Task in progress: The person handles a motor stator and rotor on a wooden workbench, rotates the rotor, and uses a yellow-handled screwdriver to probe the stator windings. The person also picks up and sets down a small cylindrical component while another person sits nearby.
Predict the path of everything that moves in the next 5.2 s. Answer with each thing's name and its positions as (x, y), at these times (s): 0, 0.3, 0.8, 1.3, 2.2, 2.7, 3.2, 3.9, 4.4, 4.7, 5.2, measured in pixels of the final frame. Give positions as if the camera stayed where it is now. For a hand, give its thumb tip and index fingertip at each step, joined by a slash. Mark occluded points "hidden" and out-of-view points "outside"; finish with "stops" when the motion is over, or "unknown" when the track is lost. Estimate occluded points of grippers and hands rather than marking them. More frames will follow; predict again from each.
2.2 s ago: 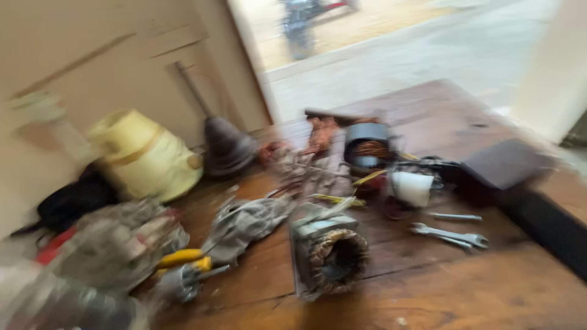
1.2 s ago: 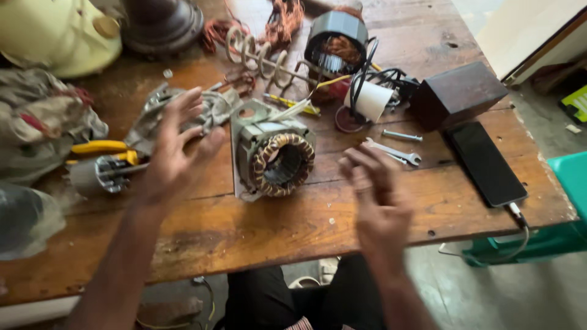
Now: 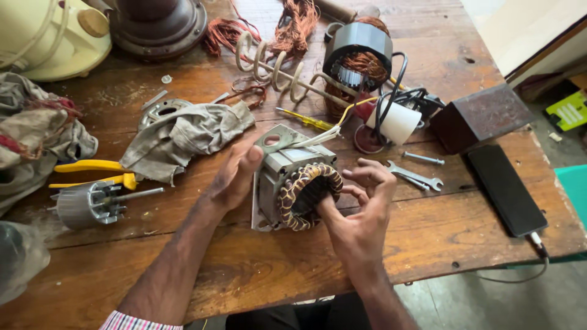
motor stator with laced windings and mounting plate: (297, 186) (297, 181) (295, 185) (295, 187) (283, 185) (284, 183) (289, 181) (291, 176) stops
left hand: (254, 152)/(278, 140) (259, 146)/(272, 163) (264, 153)/(261, 169) (254, 150)/(247, 167) (234, 152)/(253, 157) (236, 154)/(260, 147) (244, 148)/(255, 160) (246, 141)/(264, 154) (247, 141)/(259, 159) (248, 141)/(264, 155) (249, 140)/(269, 147)
right hand: (321, 191)/(351, 169) (318, 181)/(340, 149) (316, 183)/(326, 147) (326, 194)/(334, 166) (477, 193)/(483, 184) (378, 199)/(378, 189) (460, 177)/(468, 171) (461, 180)/(467, 174) (466, 179)/(470, 175) stops

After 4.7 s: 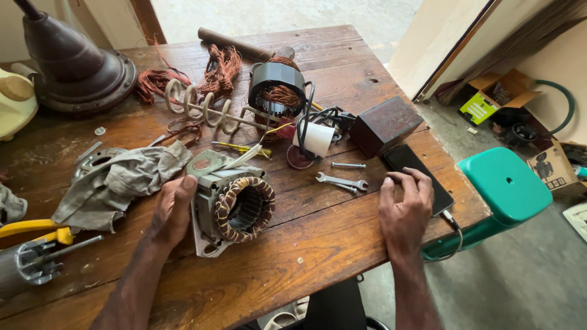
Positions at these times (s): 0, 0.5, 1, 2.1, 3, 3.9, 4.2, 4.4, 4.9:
motor stator with laced windings and mounting plate: (231, 204) (234, 204) (238, 202) (245, 206) (239, 206) (238, 208) (241, 205) stops
left hand: (187, 180)/(209, 191) (187, 179)/(212, 182) (202, 176)/(220, 159) (221, 178)/(239, 160) (216, 179)/(242, 170) stops
right hand: (387, 180)/(390, 175) (385, 180)/(388, 175) (331, 205)/(335, 192) (257, 192)/(263, 163) (258, 201)/(265, 168) (256, 194)/(267, 170) (259, 195)/(268, 170) (259, 195)/(270, 163) (262, 203)/(266, 168)

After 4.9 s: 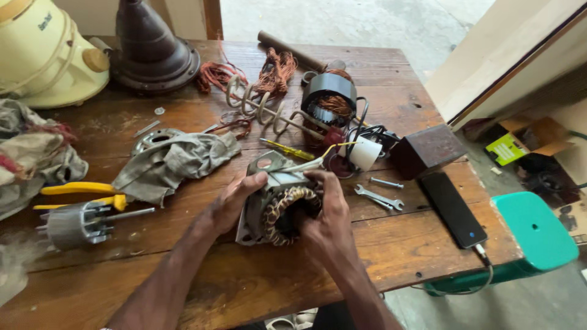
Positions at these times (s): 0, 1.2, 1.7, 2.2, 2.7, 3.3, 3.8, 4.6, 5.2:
motor stator with laced windings and mounting plate: (279, 207) (278, 205) (275, 205) (294, 220) (268, 215) (265, 211) (265, 185) (252, 194) (257, 199)
left hand: (260, 176)/(281, 173) (257, 174)/(278, 170) (254, 177)/(269, 162) (281, 212)/(294, 181) (246, 180)/(252, 170) (272, 154)/(266, 170) (270, 118)/(257, 144) (208, 148)/(216, 155) (88, 201)/(62, 201)
right hand: (299, 205)/(309, 173) (323, 217)/(322, 203) (327, 214)/(327, 200) (337, 209)/(340, 196) (318, 212)/(317, 198) (319, 212)/(322, 197) (323, 211)/(329, 190) (324, 213)/(326, 200) (326, 210)/(328, 197)

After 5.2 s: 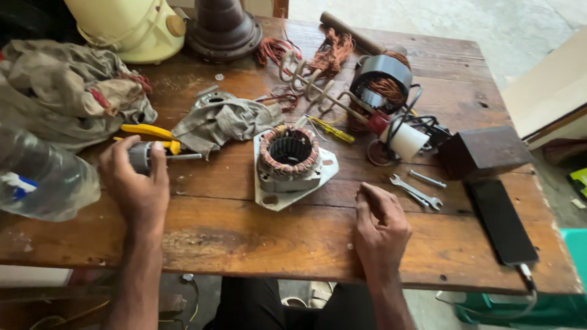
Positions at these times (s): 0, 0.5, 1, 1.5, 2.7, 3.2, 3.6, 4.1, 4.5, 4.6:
silver motor rotor with shaft: (144, 158) (140, 168) (233, 232) (288, 236) (292, 234) (292, 235) (293, 232) (294, 232) (292, 232) (287, 232)
left hand: (155, 147)/(136, 143) (163, 159)/(129, 157) (253, 233)/(225, 211) (285, 218)/(290, 208) (299, 228)/(295, 214) (298, 227)/(295, 214) (301, 230)/(299, 215) (304, 232)/(302, 216) (300, 232)/(288, 204) (297, 232)/(279, 202)
right hand: (362, 196)/(366, 184) (383, 226)/(382, 213) (401, 230)/(395, 221) (333, 247)/(331, 234) (317, 257)/(311, 234) (312, 256)/(311, 240) (314, 257)/(312, 242) (317, 258)/(317, 246) (318, 260)/(319, 244) (320, 260)/(322, 244)

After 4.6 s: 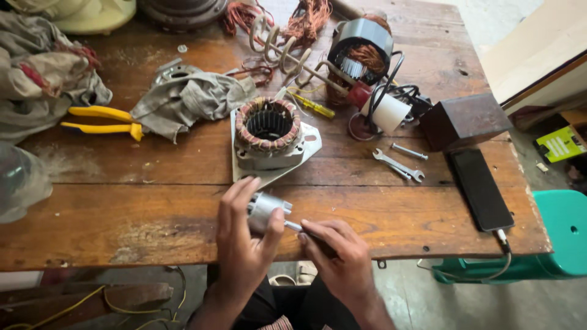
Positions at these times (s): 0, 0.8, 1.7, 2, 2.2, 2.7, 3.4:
silver motor rotor with shaft: (267, 213) (264, 216) (314, 208) (305, 187) (306, 186) (318, 206) (320, 212)
left hand: (277, 211)/(257, 182) (234, 216)/(235, 198) (279, 219)/(284, 202) (291, 211)/(280, 201) (293, 206)/(280, 201) (292, 223)/(290, 206) (291, 221)/(293, 206)
right hand: (303, 238)/(304, 221) (346, 219)/(343, 205) (377, 222)/(376, 204) (375, 204)/(374, 191) (385, 198)/(383, 183) (383, 191)/(374, 186) (369, 208)/(367, 207)

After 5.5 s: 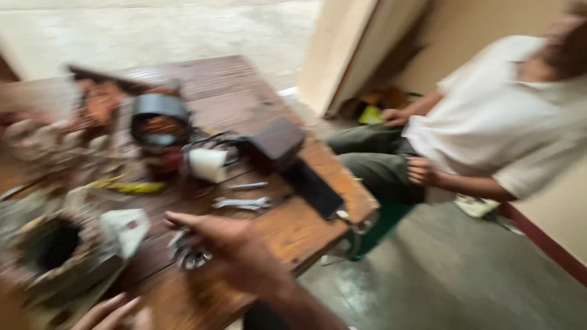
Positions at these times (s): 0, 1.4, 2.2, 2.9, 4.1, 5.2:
silver motor rotor with shaft: (191, 250) (199, 241) (215, 209) (218, 208) (203, 264) (194, 259)
right hand: (190, 250)/(171, 215) (205, 227)/(213, 215) (200, 210)/(205, 193) (225, 200)/(230, 190) (217, 239)/(212, 206) (251, 219)/(249, 208)

